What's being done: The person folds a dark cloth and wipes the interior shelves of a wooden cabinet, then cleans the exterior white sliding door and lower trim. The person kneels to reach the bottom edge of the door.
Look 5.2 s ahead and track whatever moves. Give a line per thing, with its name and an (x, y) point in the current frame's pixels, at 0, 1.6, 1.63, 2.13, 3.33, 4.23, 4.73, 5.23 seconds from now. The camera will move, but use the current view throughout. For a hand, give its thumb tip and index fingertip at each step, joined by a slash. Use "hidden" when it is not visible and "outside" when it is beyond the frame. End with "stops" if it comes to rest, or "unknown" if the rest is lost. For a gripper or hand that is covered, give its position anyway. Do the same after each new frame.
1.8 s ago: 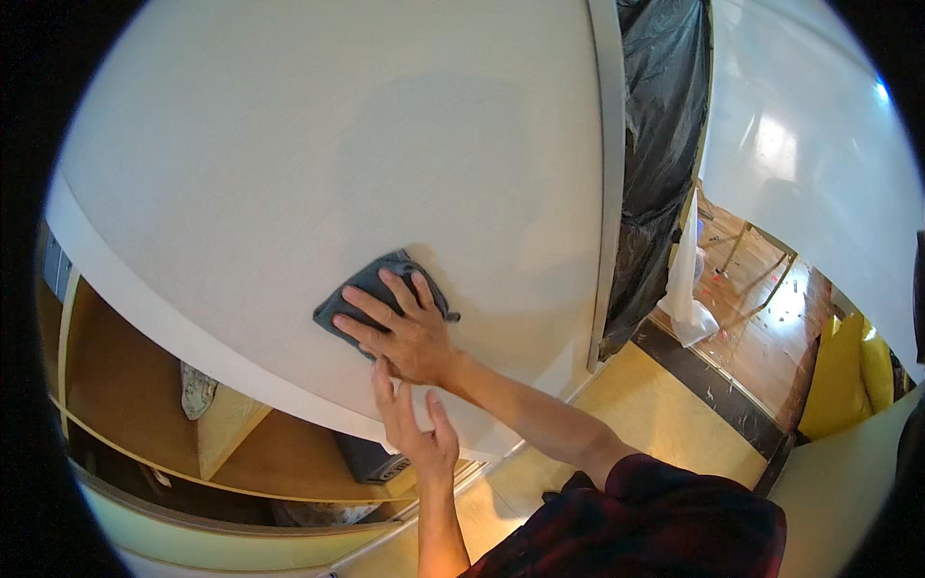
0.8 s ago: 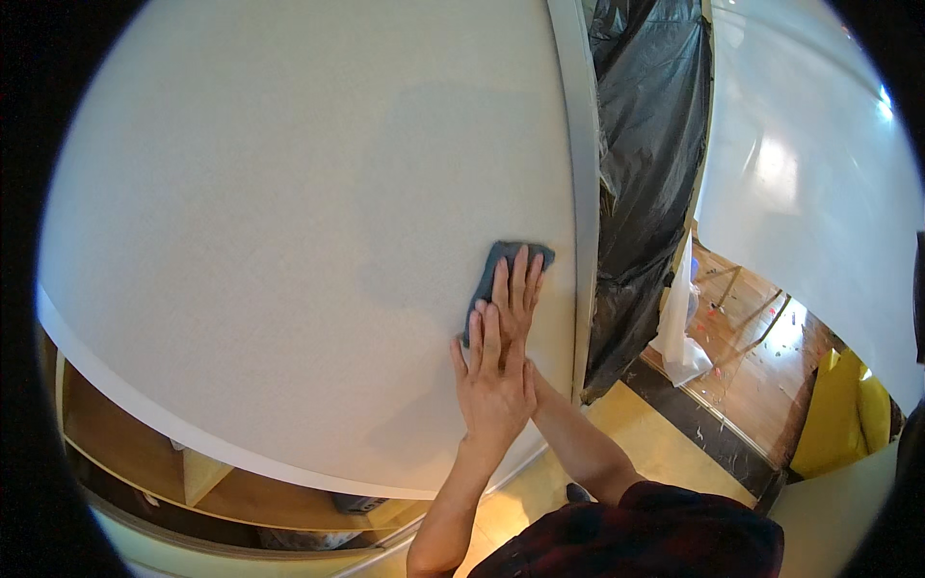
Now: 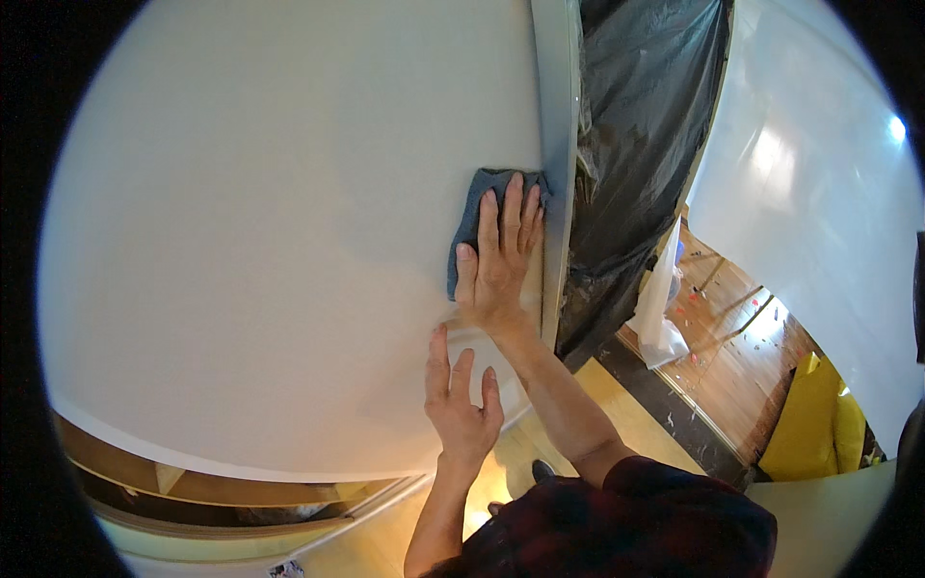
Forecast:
dark blue-gray cloth: (494, 228) (458, 306) (462, 313) (509, 368) (448, 280) (341, 352) (320, 342) (360, 423)
left hand: (485, 372)/(470, 352) (454, 312)/(461, 319) (458, 320)/(464, 325) (500, 368)/(506, 372) (460, 277)/(453, 288) (342, 343)/(351, 363) (316, 338)/(320, 358) (348, 422)/(357, 428)
right hand: (463, 245)/(484, 192) (473, 295)/(490, 303) (475, 304)/(492, 313) (512, 360)/(517, 359) (493, 280)/(485, 295) (392, 350)/(389, 361) (373, 350)/(364, 355) (389, 418)/(385, 419)

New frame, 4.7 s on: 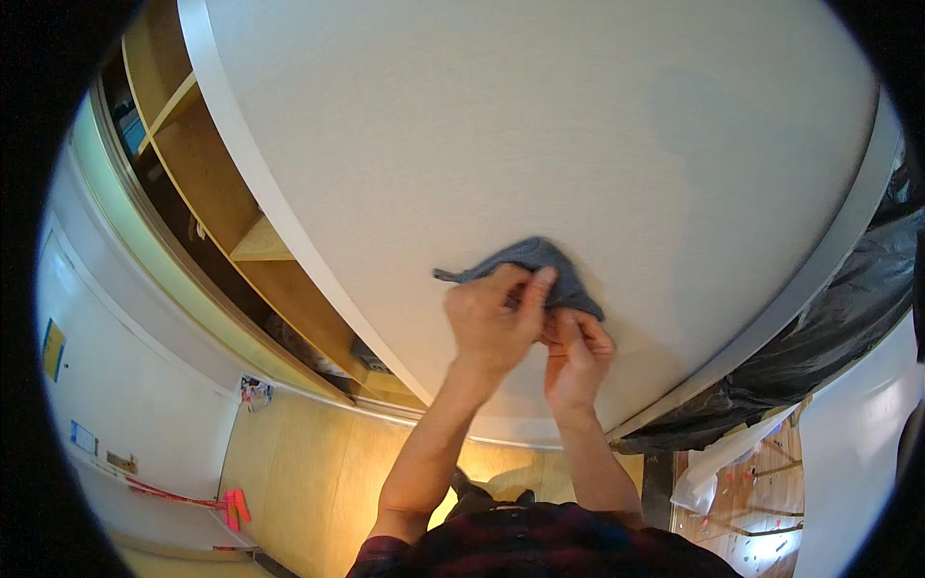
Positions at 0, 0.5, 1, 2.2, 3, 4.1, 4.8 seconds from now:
dark blue-gray cloth: (538, 276) (479, 356) (436, 297) (648, 352) (503, 371) (595, 365) (570, 412)
left hand: (545, 272)/(531, 288) (474, 347)/(475, 357) (434, 289)/(428, 308) (652, 358)/(646, 360) (494, 367)/(497, 372) (585, 374)/(590, 370) (566, 411)/(565, 415)
right hand: (569, 318)/(558, 315) (503, 370)/(497, 369) (466, 333)/(458, 326) (665, 362)/(654, 370) (519, 378)/(509, 379) (615, 369)/(608, 373) (583, 415)/(581, 415)

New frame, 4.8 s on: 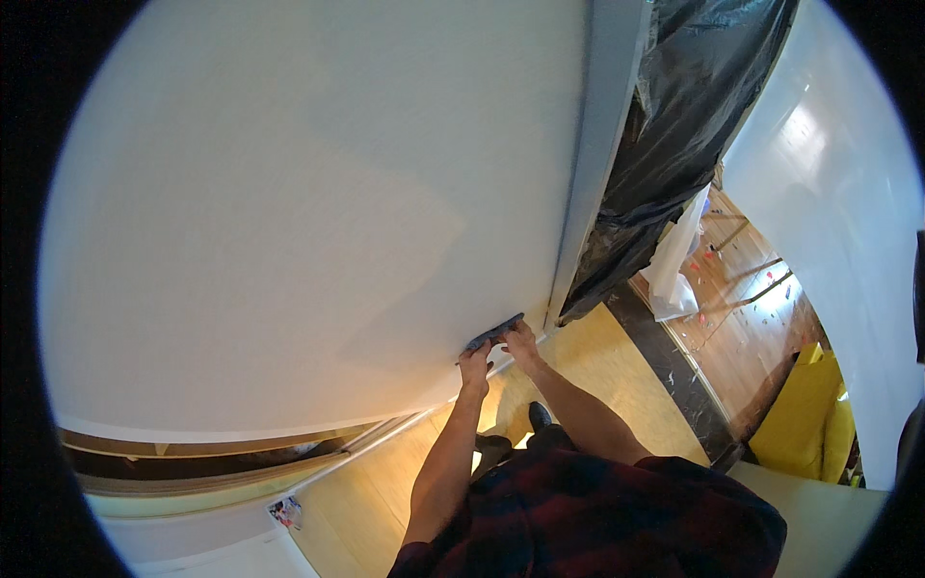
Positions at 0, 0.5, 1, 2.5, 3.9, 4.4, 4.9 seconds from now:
dark blue-gray cloth: (493, 334) (521, 275) (523, 309) (418, 363) (346, 406) (383, 406) (404, 398)
left hand: (487, 337)/(489, 341) (512, 292)/(518, 290) (519, 315)/(523, 326) (416, 370)/(414, 376) (338, 418)/(338, 420) (376, 415)/(375, 414) (398, 407)/(392, 407)
right hand: (507, 326)/(506, 326) (532, 278)/(541, 270) (533, 310)/(538, 305) (433, 360)/(436, 368) (349, 408)/(346, 408) (382, 410)/(384, 404) (404, 401)/(406, 392)

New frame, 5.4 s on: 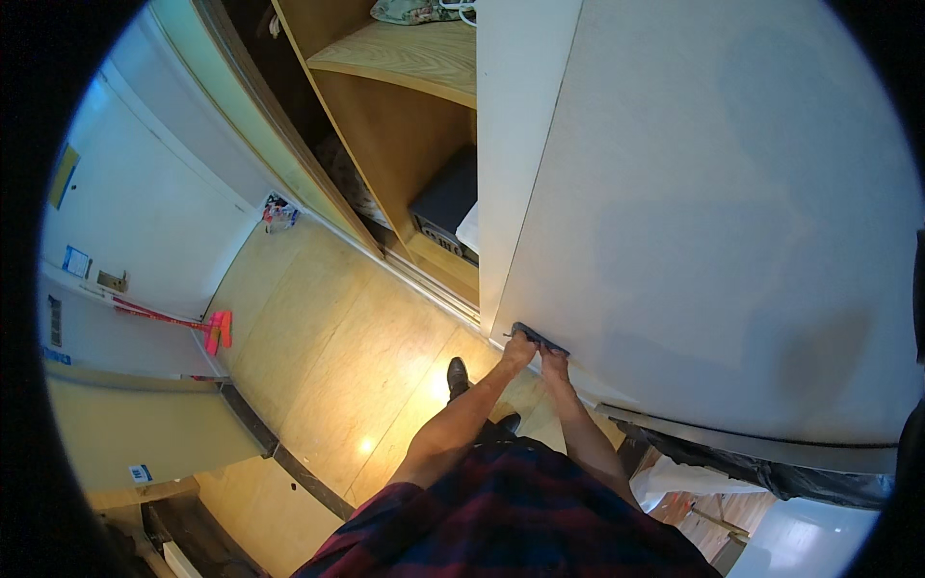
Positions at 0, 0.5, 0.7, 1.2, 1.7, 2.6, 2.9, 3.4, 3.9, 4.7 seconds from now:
dark blue-gray cloth: (541, 340) (590, 354) (569, 326) (521, 315) (564, 347) (641, 383) (692, 396) (737, 415) (653, 393) (647, 406)
left hand: (538, 341)/(529, 335) (580, 350)/(572, 356) (561, 319)/(556, 326) (510, 303)/(508, 312) (555, 340)/(549, 346) (634, 380)/(628, 384) (676, 394)/(673, 392) (661, 399)/(660, 382) (568, 385)/(569, 365) (576, 374)/(578, 376)
right hand: (541, 341)/(542, 341) (587, 357)/(580, 354) (567, 334)/(562, 327) (518, 325)/(520, 319) (562, 353)/(563, 349) (639, 383)/(636, 388) (686, 396)/(693, 403) (719, 402)/(751, 414) (655, 389)/(671, 401) (635, 398)/(656, 407)

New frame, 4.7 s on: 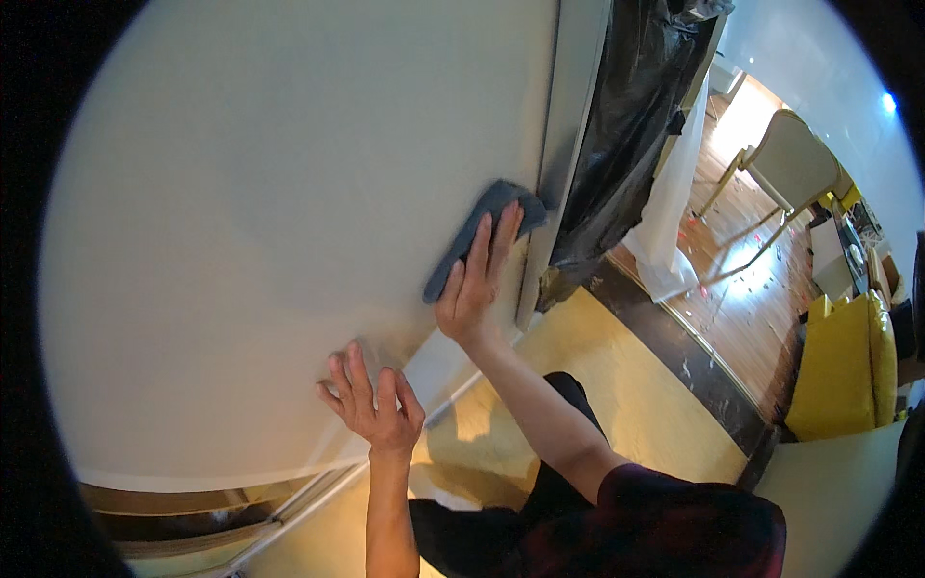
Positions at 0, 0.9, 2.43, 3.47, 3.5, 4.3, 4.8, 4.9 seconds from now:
dark blue-gray cloth: (483, 236) (475, 270) (440, 282) (296, 419) (300, 419) (304, 451) (250, 461) (273, 452)
left hand: (386, 374)/(388, 372) (394, 343)/(391, 332) (469, 326)/(467, 297) (346, 407)/(314, 405) (349, 407)/(317, 406) (341, 433)/(305, 439) (291, 444)/(251, 449) (310, 441)/(274, 448)
right hand: (461, 260)/(488, 213) (448, 293)/(457, 261) unknown

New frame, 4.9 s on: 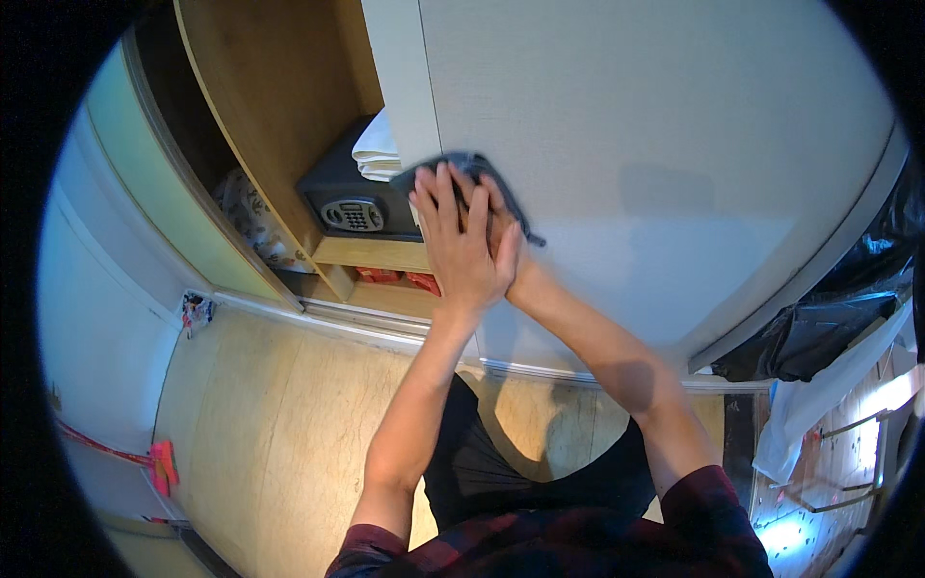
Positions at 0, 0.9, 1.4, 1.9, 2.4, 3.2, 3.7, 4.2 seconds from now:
dark blue-gray cloth: (460, 191) (501, 239) (526, 309) (600, 194) (577, 317) (617, 284) (704, 279) (741, 249)
left hand: (502, 228)/(474, 184) (441, 275)/(424, 255) (497, 206)/(499, 184) (503, 207)/(513, 178) (495, 206)/(511, 178) (604, 233)/(621, 214) (599, 231)/(618, 211) (642, 265)/(658, 256)

